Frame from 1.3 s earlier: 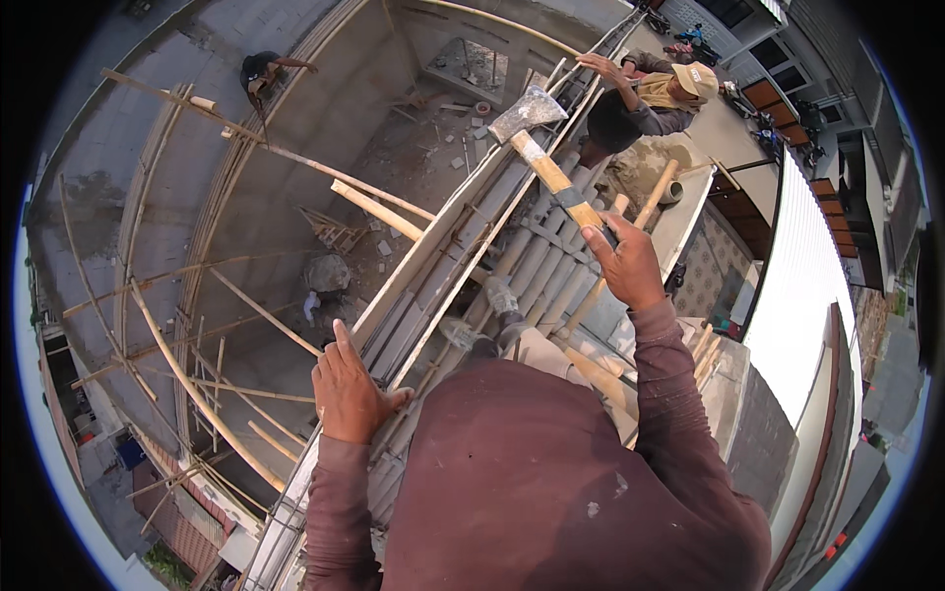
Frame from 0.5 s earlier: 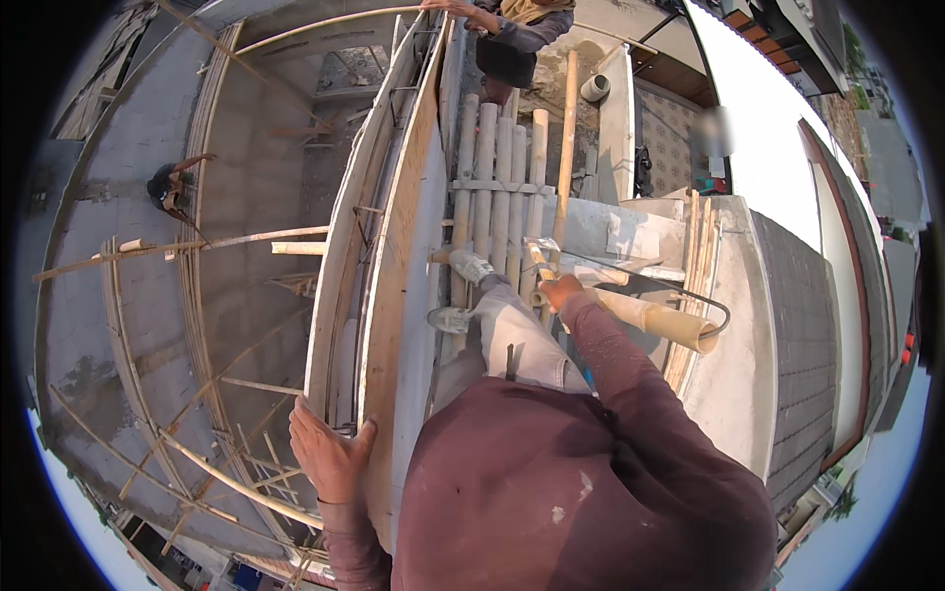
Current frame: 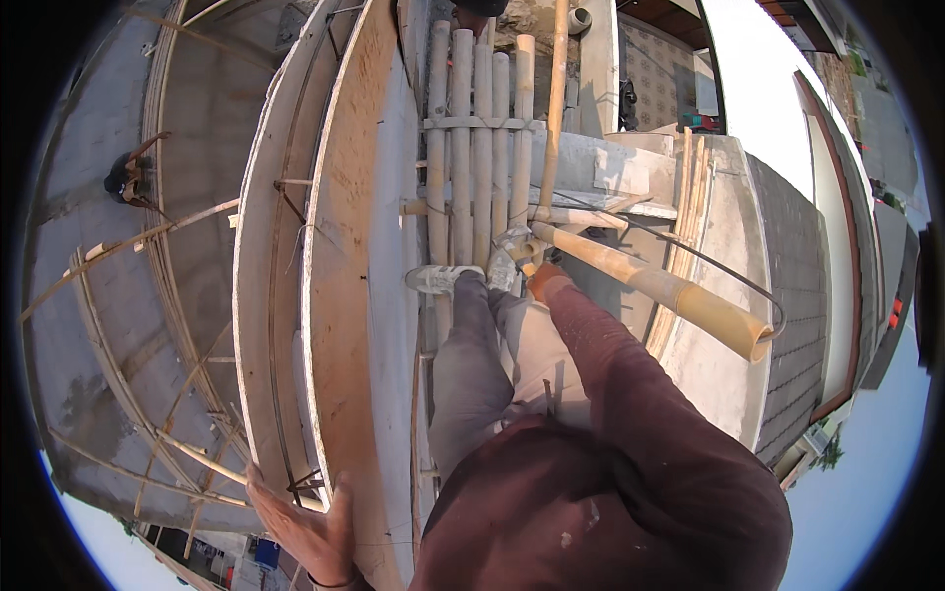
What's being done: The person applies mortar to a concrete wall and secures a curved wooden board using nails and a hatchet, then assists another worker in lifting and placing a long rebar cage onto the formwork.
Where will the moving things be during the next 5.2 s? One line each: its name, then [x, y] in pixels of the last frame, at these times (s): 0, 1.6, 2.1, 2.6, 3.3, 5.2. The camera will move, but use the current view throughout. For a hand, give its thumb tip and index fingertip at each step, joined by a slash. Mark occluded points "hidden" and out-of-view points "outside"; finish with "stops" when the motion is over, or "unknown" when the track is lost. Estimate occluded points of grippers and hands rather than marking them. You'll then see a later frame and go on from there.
hatchet with wooden handle: [526, 260] [471, 224] stops
thin tie wire: hidden hidden [526, 255] [559, 280] [474, 340] [331, 461]
right hand: [526, 280]/[540, 280] [500, 188]/[499, 183] [519, 257]/[523, 252] [564, 274]/[557, 268] [470, 319]/[456, 307] [350, 469]/[339, 456]

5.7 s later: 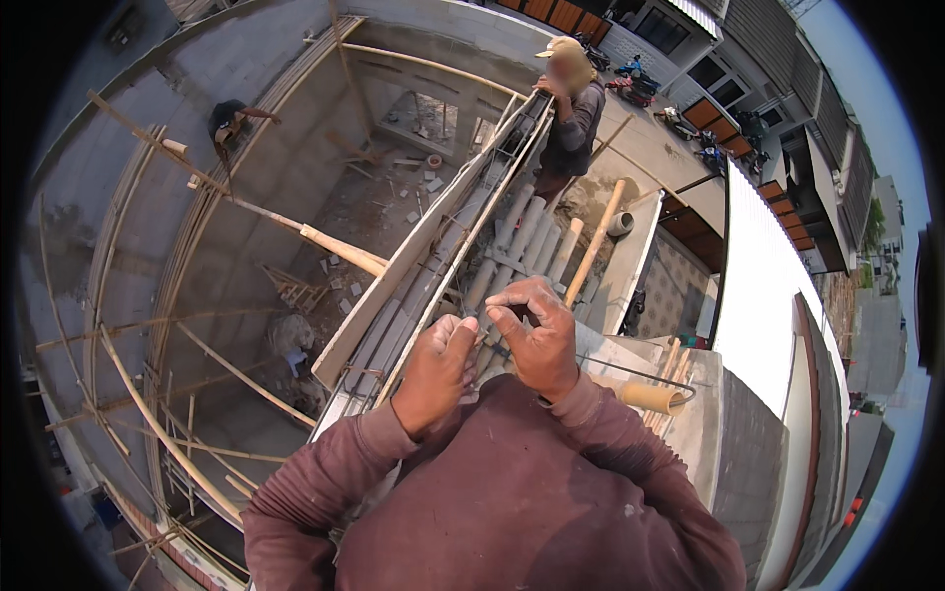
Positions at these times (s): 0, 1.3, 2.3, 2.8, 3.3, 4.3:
thin tie wire: [481, 313] [530, 345] [649, 364] [615, 365] [481, 304] [426, 304]
left hand: [471, 319]/[468, 341] [487, 341]/[492, 355] [501, 390]/[507, 399] [506, 358]/[520, 357] [467, 312]/[463, 326] [411, 307]/[414, 301]
right hand: [497, 310]/[500, 300] [558, 335]/[556, 333] [836, 347]/[834, 339] [767, 295]/[761, 280] [486, 314]/[476, 303] [438, 289]/[453, 320]

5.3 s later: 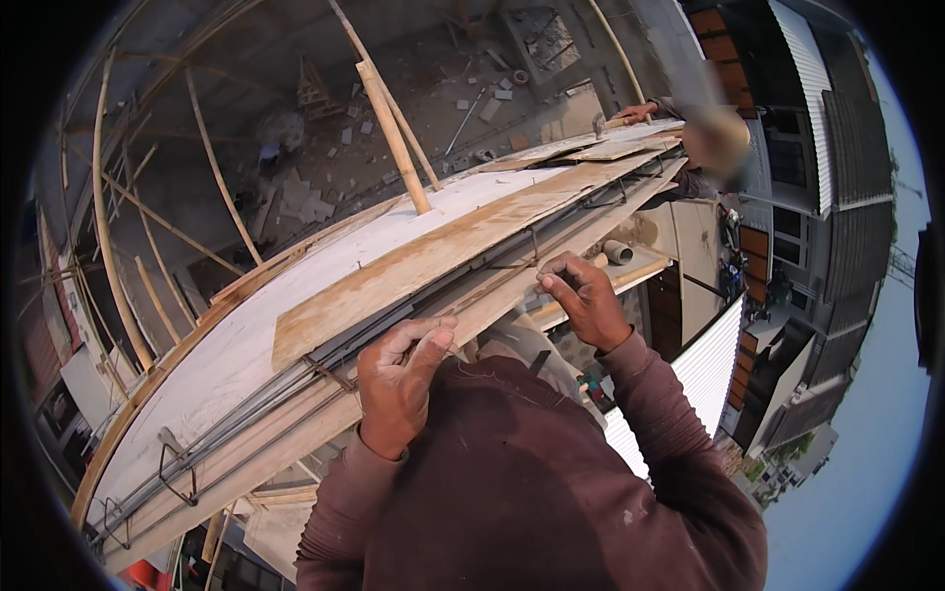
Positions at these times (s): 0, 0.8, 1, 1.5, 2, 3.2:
thin tie wire: [495, 298] [497, 323] [524, 303] [479, 350] [471, 300] [497, 287]
left hand: [443, 333]/[441, 322] [456, 299]/[454, 301] [482, 294]/[478, 297] [463, 260]/[452, 271] [458, 295]/[452, 299] [499, 287]/[503, 291]
right hand: [543, 281]/[541, 277] [544, 316]/[541, 314] [580, 268]/[574, 269] [566, 259]/[561, 256] [489, 289]/[490, 276] [520, 285]/[493, 272]

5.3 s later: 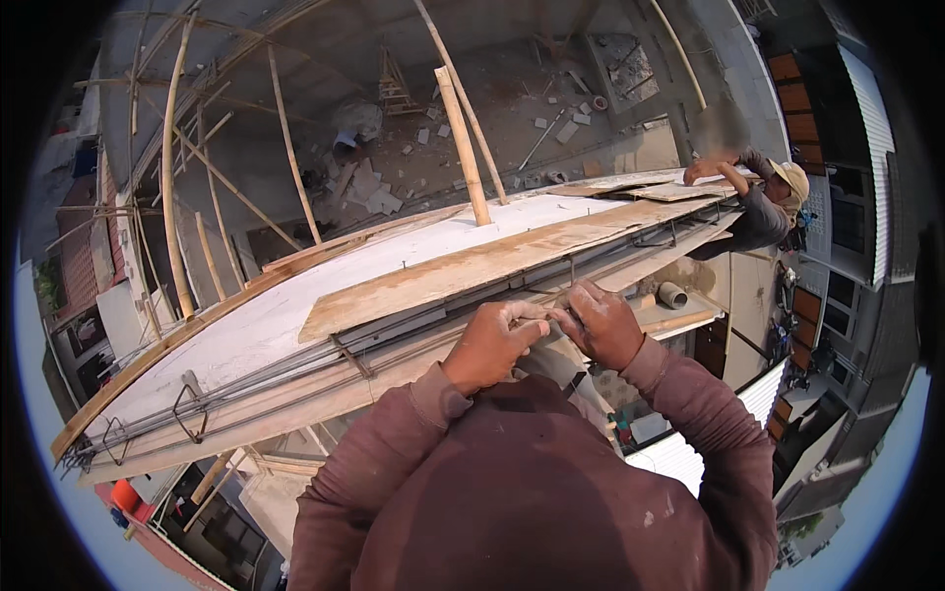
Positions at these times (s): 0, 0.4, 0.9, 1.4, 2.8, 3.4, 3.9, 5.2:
left hand: [546, 323]/[547, 321] [539, 321]/[536, 322] [538, 326]/[532, 326] stops
right hand: [553, 317]/[565, 305] [556, 305]/[563, 293] [548, 319]/[552, 313] [563, 327]/[549, 311] [539, 307]/[550, 318] [560, 320]/[549, 307] [546, 317]/[549, 310] [547, 314]/[548, 316]

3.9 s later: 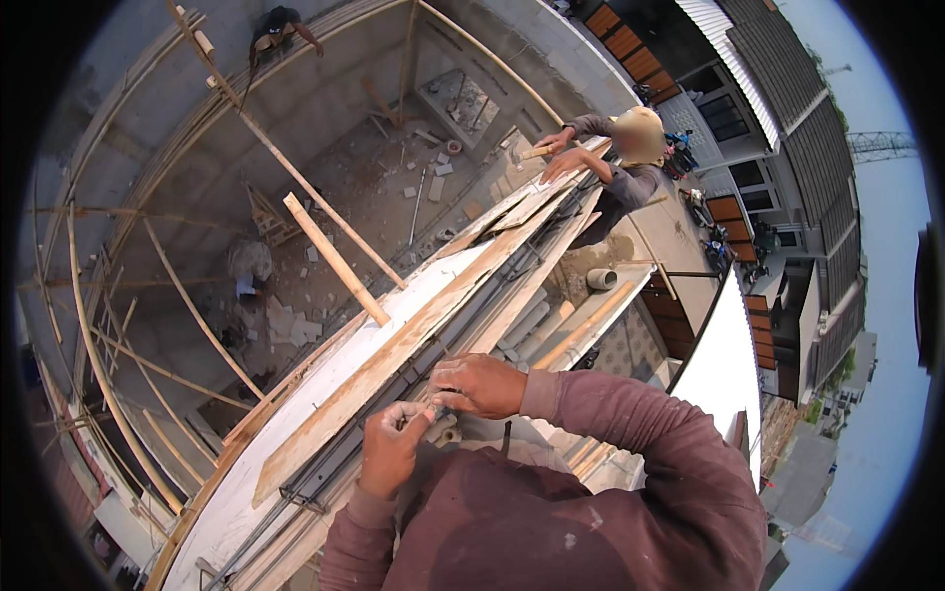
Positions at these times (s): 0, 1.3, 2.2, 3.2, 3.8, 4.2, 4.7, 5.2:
thin tie wire: [430, 403] [435, 399] [445, 406] [476, 391] [419, 340] [412, 347] [437, 328] [435, 350]
left hand: [430, 413]/[431, 416] [431, 413]/[433, 417] [432, 406]/[430, 410] [453, 400]/[394, 343] [439, 414]/[406, 365] [444, 418]/[416, 343] [451, 415]/[421, 350] [447, 407]/[423, 354]
right hand: [438, 402]/[439, 393] [437, 398]/[443, 398] [456, 406]/[458, 387] [511, 379]/[520, 369] [401, 301]/[409, 284] [398, 335]/[405, 322] [428, 291]/[434, 288] [407, 320]/[408, 317]

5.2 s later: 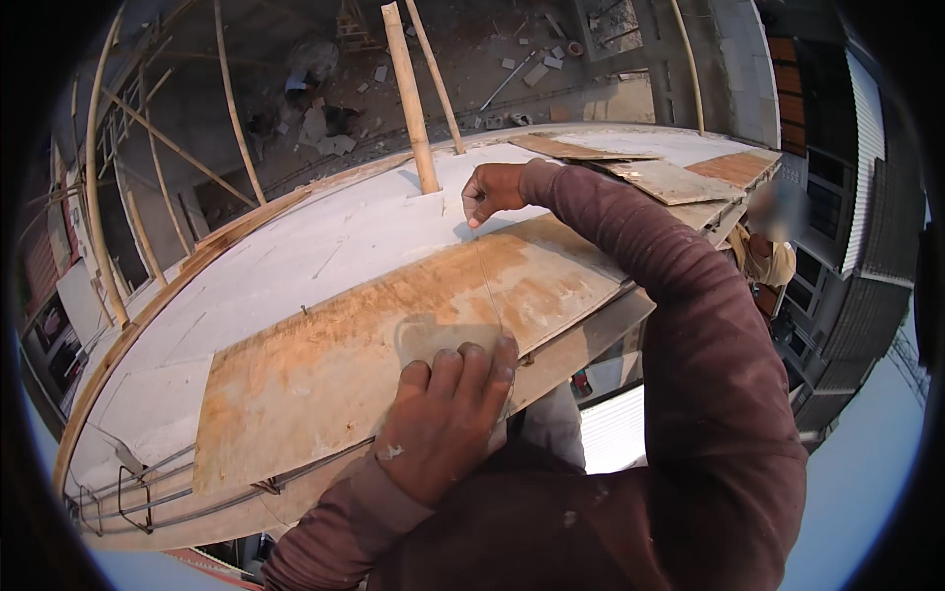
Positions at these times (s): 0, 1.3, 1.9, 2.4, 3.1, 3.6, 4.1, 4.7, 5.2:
thin tie wire: [489, 284] [490, 285] [498, 280] [502, 282] [489, 275] [477, 270] [507, 294] hidden hidden
left hand: [494, 418]/[505, 342] [494, 408]/[504, 343] [496, 415]/[507, 336] [496, 417]/[510, 335] [511, 420]/[514, 336] [497, 420]/[507, 337] [482, 407]/[498, 331] [525, 345]/[520, 260] [523, 323]/[506, 257]
right hand: [475, 229]/[477, 224] [480, 241]/[484, 231] [484, 239]/[483, 227] [481, 242]/[477, 223] [482, 245]/[484, 234] [479, 231]/[471, 219] [532, 157]/[544, 144] [520, 393]/[520, 392] [501, 375]/[497, 374]

